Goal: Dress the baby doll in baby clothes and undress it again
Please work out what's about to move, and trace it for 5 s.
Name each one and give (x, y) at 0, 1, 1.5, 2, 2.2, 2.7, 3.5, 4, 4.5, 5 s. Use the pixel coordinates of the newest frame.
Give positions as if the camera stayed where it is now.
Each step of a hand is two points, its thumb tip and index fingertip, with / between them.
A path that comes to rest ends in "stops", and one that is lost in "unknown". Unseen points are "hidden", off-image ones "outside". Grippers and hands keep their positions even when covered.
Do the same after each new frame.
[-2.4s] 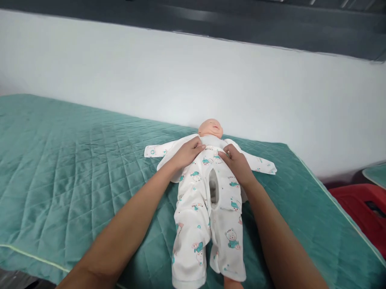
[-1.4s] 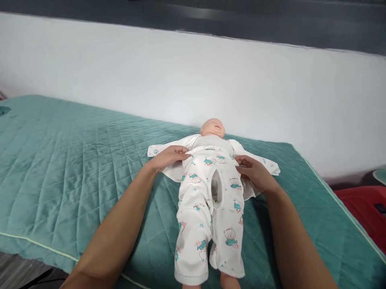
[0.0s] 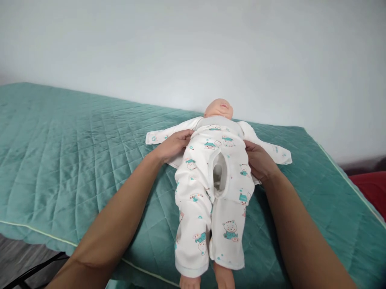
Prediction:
baby doll: (217, 144) (217, 145) (217, 143) (217, 144) (217, 145) (216, 145) (217, 141) (216, 146) (215, 153) (215, 153)
white printed baby pants: (213, 193) (214, 193) (213, 193) (212, 192) (212, 192) (212, 192) (213, 186) (210, 181) (211, 185) (211, 197)
left hand: (196, 144)/(200, 140) (193, 147)/(197, 147) (200, 142)/(204, 139) (197, 143)/(201, 141) (194, 143)/(197, 138) (197, 128)/(199, 126) (209, 120)/(204, 123) (195, 133)/(202, 130) (179, 186)/(189, 181) (177, 259)/(180, 260)

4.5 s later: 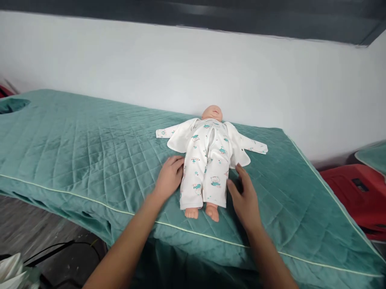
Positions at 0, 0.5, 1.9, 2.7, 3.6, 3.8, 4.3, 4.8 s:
white printed baby pants: (206, 165) (206, 166) (207, 167) (207, 166) (205, 175) stops
white printed baby shirt: (210, 135) (210, 135) (210, 135) (210, 135) (209, 140) (208, 140) (209, 139) (211, 146)
left hand: (183, 165)/(190, 162) (182, 207)/(184, 208) (196, 160)/(199, 155) (191, 156)/(192, 157) (174, 148)/(165, 147) (172, 146)/(168, 149) (198, 138)/(195, 144) (206, 120)/(209, 118)
right hand: (229, 180)/(233, 165) (221, 204)/(218, 201) (215, 165)/(213, 153) (217, 169)/(215, 161) (250, 163)/(252, 161) (242, 159)/(248, 162) (221, 161)/(224, 165) (217, 119)/(222, 126)

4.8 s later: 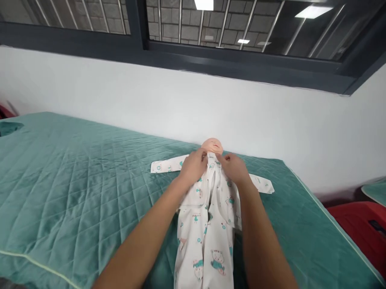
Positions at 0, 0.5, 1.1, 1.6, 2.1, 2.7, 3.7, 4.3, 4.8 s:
left hand: (205, 156)/(209, 153) (213, 155)/(212, 158) (211, 153)/(212, 155) (213, 153)/(212, 153) (210, 158)/(208, 146) (209, 160)/(211, 148) (209, 158)/(213, 152) (204, 157)/(210, 156) (205, 166)/(210, 164)
right hand: (217, 155)/(222, 163) (217, 153)/(218, 160) (215, 154)/(213, 153) (211, 156)/(210, 156) (208, 160)/(210, 153) (208, 161)/(207, 153) (208, 161)/(207, 152) (220, 161)/(213, 159) (215, 172)/(217, 169)

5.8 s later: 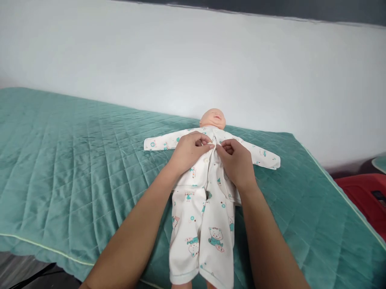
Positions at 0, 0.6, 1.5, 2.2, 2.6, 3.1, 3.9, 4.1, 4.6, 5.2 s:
right hand: (218, 145)/(219, 149) (215, 144)/(215, 142) (210, 153)/(212, 147) (215, 147)/(215, 144) (215, 149)/(214, 148) stops

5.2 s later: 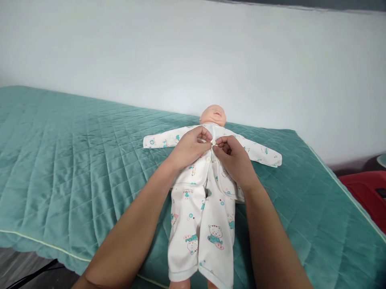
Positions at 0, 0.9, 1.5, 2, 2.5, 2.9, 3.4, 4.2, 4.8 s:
left hand: (210, 147)/(211, 140) (209, 163)/(207, 165) (215, 157)/(211, 159) (217, 156)/(212, 157) (218, 159)/(211, 160) (206, 162)/(211, 161) (203, 163)/(211, 156) (210, 157)/(208, 162) (156, 153)/(151, 137)
right hand: (215, 147)/(215, 144) (214, 168)/(222, 175) (215, 152)/(219, 165) (214, 146)/(215, 167) (215, 146)/(217, 161) (216, 146)/(216, 160) (213, 147)/(215, 161) (223, 150)/(220, 142) (252, 185)/(258, 165)

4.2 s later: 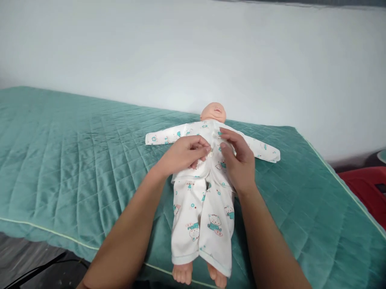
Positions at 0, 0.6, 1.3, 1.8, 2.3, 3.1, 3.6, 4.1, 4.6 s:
white printed baby pants: (203, 210) (203, 210) (203, 210) (203, 210) (199, 210) (197, 223) (201, 212) (200, 217) (200, 212)
white printed baby shirt: (211, 149) (209, 152) (209, 151) (207, 156) stops
left hand: (209, 151)/(207, 157) (158, 150)/(152, 134) (147, 140)/(148, 124) (150, 163)/(148, 148) (180, 254)/(180, 247) (158, 286)/(162, 273) (198, 256)/(207, 250) (186, 282)/(191, 282) (192, 154)/(191, 148)
right hand: (222, 144)/(219, 137) (251, 178)/(256, 160) (267, 161)/(273, 155) (256, 189)/(268, 174) (201, 255)/(194, 243) (219, 285)/(221, 249) (213, 264)/(220, 253) outside/(230, 287) unknown

